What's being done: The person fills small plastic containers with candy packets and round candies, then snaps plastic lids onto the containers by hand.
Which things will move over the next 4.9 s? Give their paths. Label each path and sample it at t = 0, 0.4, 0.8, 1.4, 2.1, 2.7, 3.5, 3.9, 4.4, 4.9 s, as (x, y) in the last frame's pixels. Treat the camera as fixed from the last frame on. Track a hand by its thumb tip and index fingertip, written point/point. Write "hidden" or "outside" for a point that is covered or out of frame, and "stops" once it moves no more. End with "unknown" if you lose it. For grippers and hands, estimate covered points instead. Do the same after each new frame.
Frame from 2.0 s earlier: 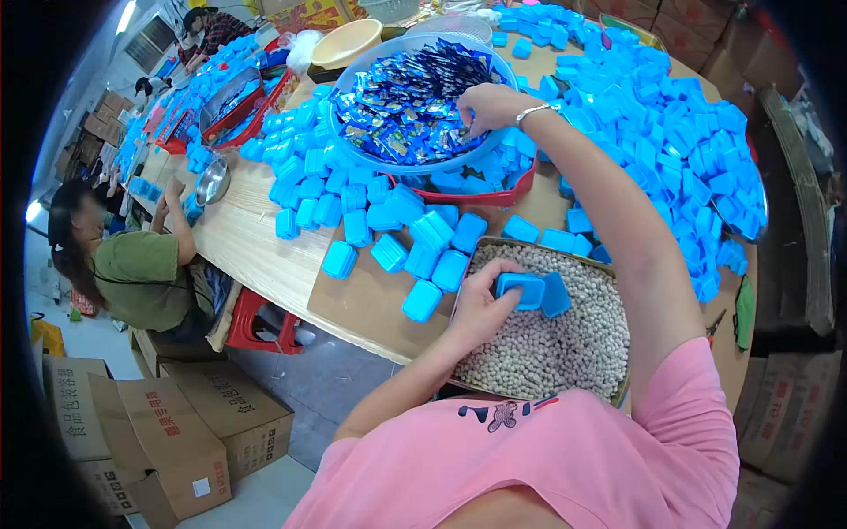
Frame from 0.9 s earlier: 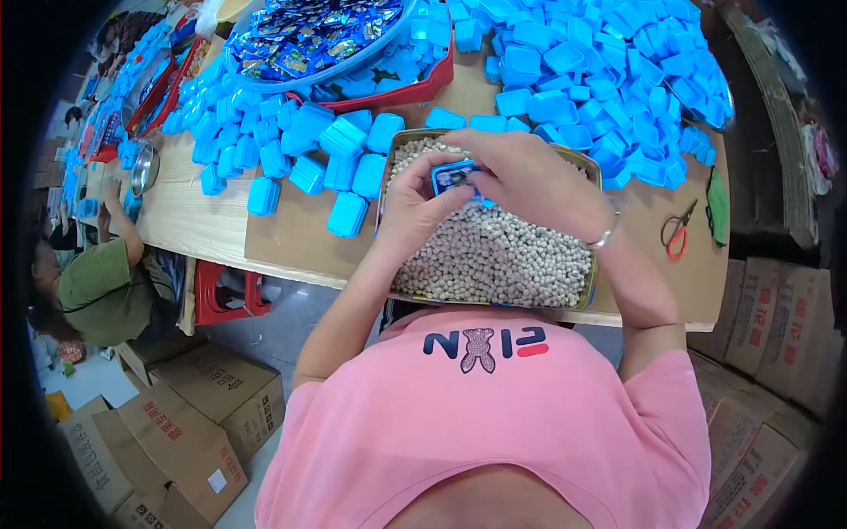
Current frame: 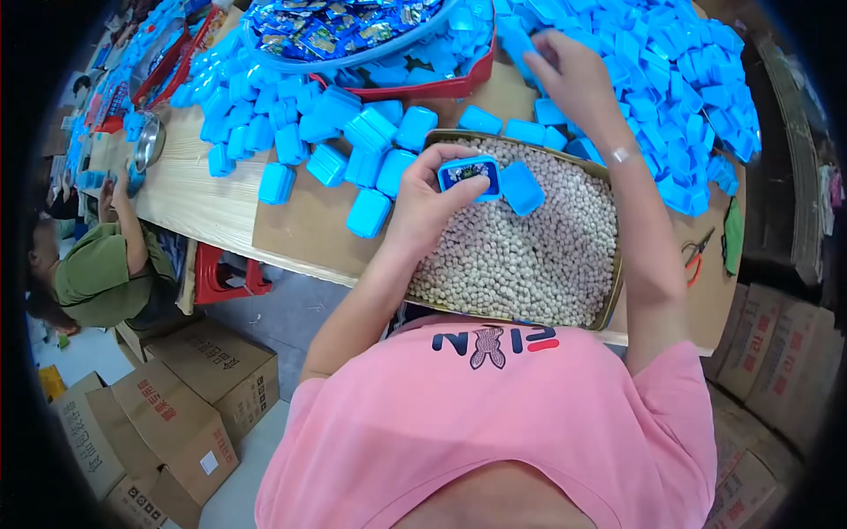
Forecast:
blue plastic container: (468, 180) (496, 191) (501, 194) (496, 186) (495, 180) (499, 179) (504, 184) (478, 193) (474, 239) (463, 287)
blue foil candy packet: (468, 176) (489, 194) hidden hidden hidden hidden hidden hidden hidden hidden
blue plastic lid with tabs: (520, 46) (521, 185) (501, 192) (495, 185) (495, 196) (504, 196) (506, 193) (483, 202) (479, 246) (466, 293)
left hand: (478, 185)/(473, 156) (493, 217)/(499, 170) (496, 227)/(503, 167) (493, 221)/(494, 159) (491, 204)/(497, 167) (496, 216)/(496, 163) (530, 211)/(537, 167) (496, 223)/(500, 167) (502, 250)/(500, 201) (495, 297)/(494, 276)
right hand: (530, 60)/(535, 52) (541, 184)/(531, 177) (530, 191)/(531, 185) (529, 188)/(530, 183) (514, 207)/(510, 167) (509, 216)/(517, 153) (511, 215)/(536, 178) (515, 223)/(521, 191) (516, 239)/(517, 240) (505, 287)/(506, 296)

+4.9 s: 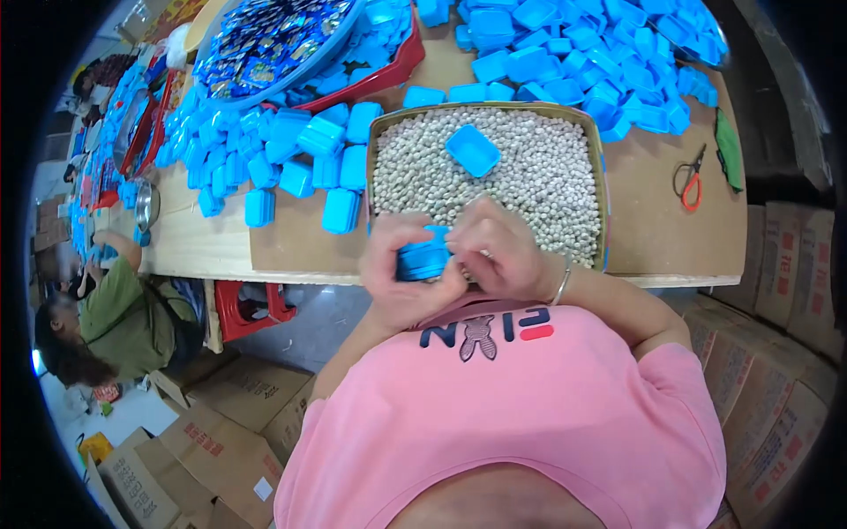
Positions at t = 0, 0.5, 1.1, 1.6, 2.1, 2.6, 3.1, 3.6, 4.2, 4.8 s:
blue plastic container: (425, 254) (325, 218) (281, 220) stops
blue plastic lid with tabs: (425, 258) (325, 218) (281, 218) stops
blue plastic inner tray: (472, 151) (472, 151) (472, 151) (472, 151) (472, 151) (472, 151) (472, 151) (472, 151) (464, 148) (448, 191)
blue plastic container: (467, 94) (467, 94) (467, 94) (467, 94) (419, 70) (459, 236) (467, 235) (449, 223) (428, 205) (439, 198)
blue plastic container shell: hidden hidden (535, 78) (642, 180) stops
left hand: (455, 256)/(437, 231) (314, 205)/(301, 190) (257, 203)/(255, 203) (485, 85)/(465, 77) (423, 94)/(426, 66) (446, 264)/(449, 222) (461, 265)/(455, 214) (448, 253)/(435, 204) (433, 235)/(415, 187) (445, 227)/(432, 177)
right hand: (461, 243)/(459, 250) (460, 147)/(461, 140) (541, 80)/(533, 60) (653, 163)/(659, 149) (512, 247)/(509, 222) (489, 246)/(475, 221) (531, 227)/(516, 209) (535, 221)/(518, 210) (482, 146)/(478, 134) (475, 219)/(463, 204)

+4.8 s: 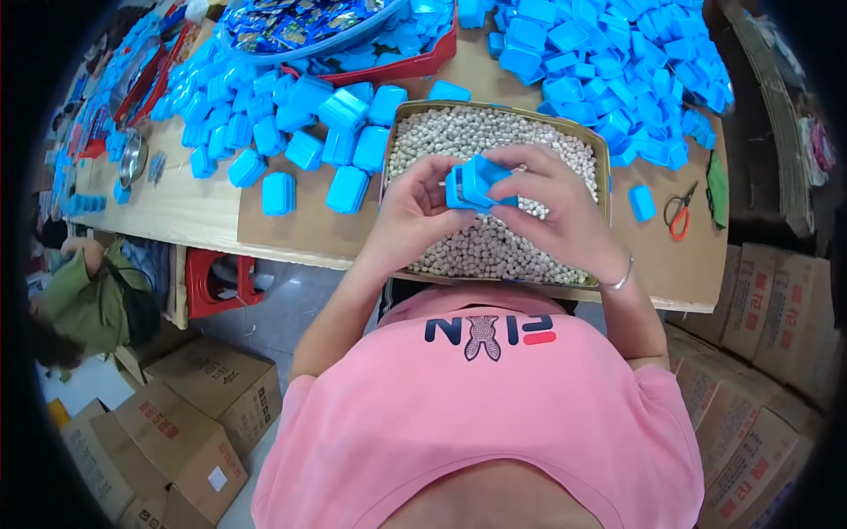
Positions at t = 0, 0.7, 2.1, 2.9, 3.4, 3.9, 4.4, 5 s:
blue plastic inner tray: (487, 183) (467, 184) (404, 131) (422, 158) (424, 156) (434, 167) (438, 152) hidden
blue plastic container: (467, 189) (461, 187) (396, 130) (418, 156) (422, 155) (431, 165) (434, 151) (463, 194)
blue foil candy packet: hidden hidden (403, 125) (418, 152) (422, 150) (431, 162) (435, 149) hidden
blue plastic lid with tabs: hidden hidden hidden hidden hidden hidden (460, 72) (463, 189)
left hand: (467, 219)/(463, 169) (459, 216)/(460, 170) (404, 152)/(384, 118) (419, 153)/(410, 133) (419, 157)/(411, 139) (440, 166)/(427, 141) (442, 171)/(428, 133) (461, 227)/(454, 169)
right hand: (504, 214)/(496, 198) (485, 211)/(481, 204) (419, 132)/(406, 111) (407, 3)/outside (451, 147)/(442, 126) (428, 8)/(442, 5) (493, 90)/(486, 95) (500, 188)/(497, 179)

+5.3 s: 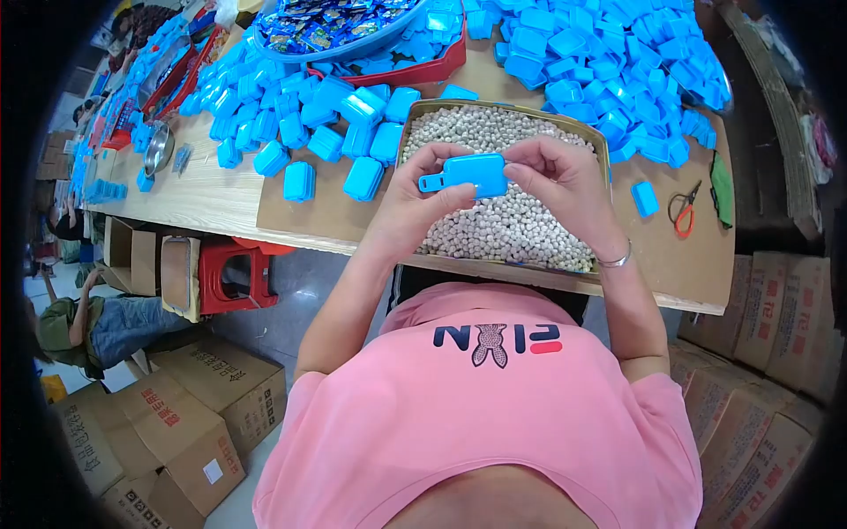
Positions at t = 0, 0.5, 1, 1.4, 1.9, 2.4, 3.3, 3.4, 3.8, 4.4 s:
blue plastic container: (474, 179) (470, 170) (474, 171) (493, 153) (489, 172) (475, 163) (450, 190) (446, 188) (438, 199) (249, 192)
blue plastic lid with tabs: (472, 176) (471, 183) (474, 188) (493, 169) (488, 177) (475, 165) (450, 194) (445, 191) (437, 201) (250, 189)
left hand: (472, 200)/(466, 156) (470, 198)/(464, 161) (471, 184)/(471, 153) (477, 169)/(465, 131) (505, 189)/(509, 145) (479, 172)/(473, 127) (464, 197)/(452, 150) (464, 199)/(450, 148) (456, 208)/(462, 167) (245, 168)/(253, 160)
right hand: (512, 175)/(507, 166) (500, 179)/(494, 145) (496, 186)/(487, 152) (493, 192)/(501, 132) (491, 202)/(504, 150) (485, 192)/(505, 149) (480, 192)/(477, 186) (478, 192)/(475, 188) (472, 201)/(472, 194) (664, 203)/(667, 195)

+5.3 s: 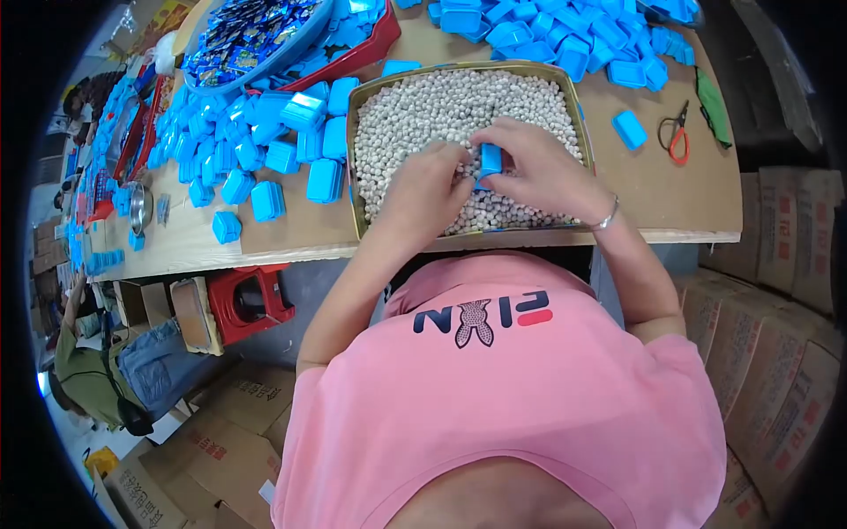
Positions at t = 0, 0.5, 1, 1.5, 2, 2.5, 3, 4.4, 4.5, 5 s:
blue plastic container: (491, 161) (480, 155) (409, 154) (402, 137) (401, 143) (402, 141) (408, 143) (385, 142) stops
blue plastic inner tray: (401, 67) (401, 67) (401, 67) (401, 66) (394, 136) (400, 134) (406, 136) (382, 138) stops
blue foil candy packet: hidden hidden hidden hidden hidden hidden hidden (360, 36) (382, 89) (416, 128)
left hand: (464, 185)/(465, 165) (424, 172)/(430, 152) (403, 151)/(407, 129) (412, 160)/(402, 120) (411, 159)/(396, 118) (411, 166)/(394, 121) (414, 171)/(400, 122) (372, 143)/(373, 121) (372, 143)/(373, 121) (385, 135)/(384, 115)
right hand: (499, 174)/(481, 146) (495, 185)/(488, 128) (433, 100)/(421, 82) (414, 67)/(409, 58) (426, 156)/(400, 144) (424, 156)/(399, 143) (425, 159)/(405, 145) (379, 24)/(374, 27) (403, 79)/(399, 78) (445, 124)/(443, 124)

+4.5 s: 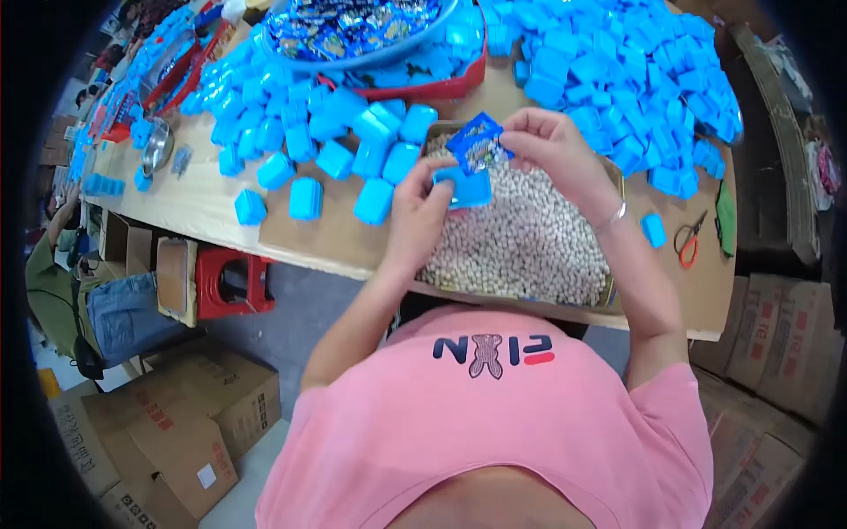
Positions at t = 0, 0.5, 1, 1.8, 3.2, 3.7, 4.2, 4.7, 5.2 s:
blue plastic container: (462, 189) (466, 189) (493, 196) (498, 207) (484, 206) (499, 214) (506, 212) (496, 204) (470, 188)
blue plastic inner tray: (462, 186) (466, 184) (498, 193) (499, 205) (485, 202) (505, 212) (507, 210) (495, 202) (469, 187)
blue foil candy packet: (480, 143) (506, 195) (517, 201) (500, 212) (484, 204) (504, 213) (506, 211) (496, 202) (470, 185)
left hand: (447, 186)/(452, 166) (463, 185)/(467, 164) (507, 234)/(497, 168) (503, 237)/(501, 184) (485, 233)/(478, 178) (489, 241)/(488, 188) (498, 238)/(502, 190) (487, 210)/(491, 178) (462, 190)/(464, 160)
right hand: (504, 142)/(499, 138) (532, 201)/(530, 201) (543, 205)/(544, 213) (524, 230)/(517, 222) (511, 253)/(506, 211) (524, 238)/(518, 201) (522, 233)/(516, 192) (517, 209)/(506, 186) (449, 29)/(464, 29)

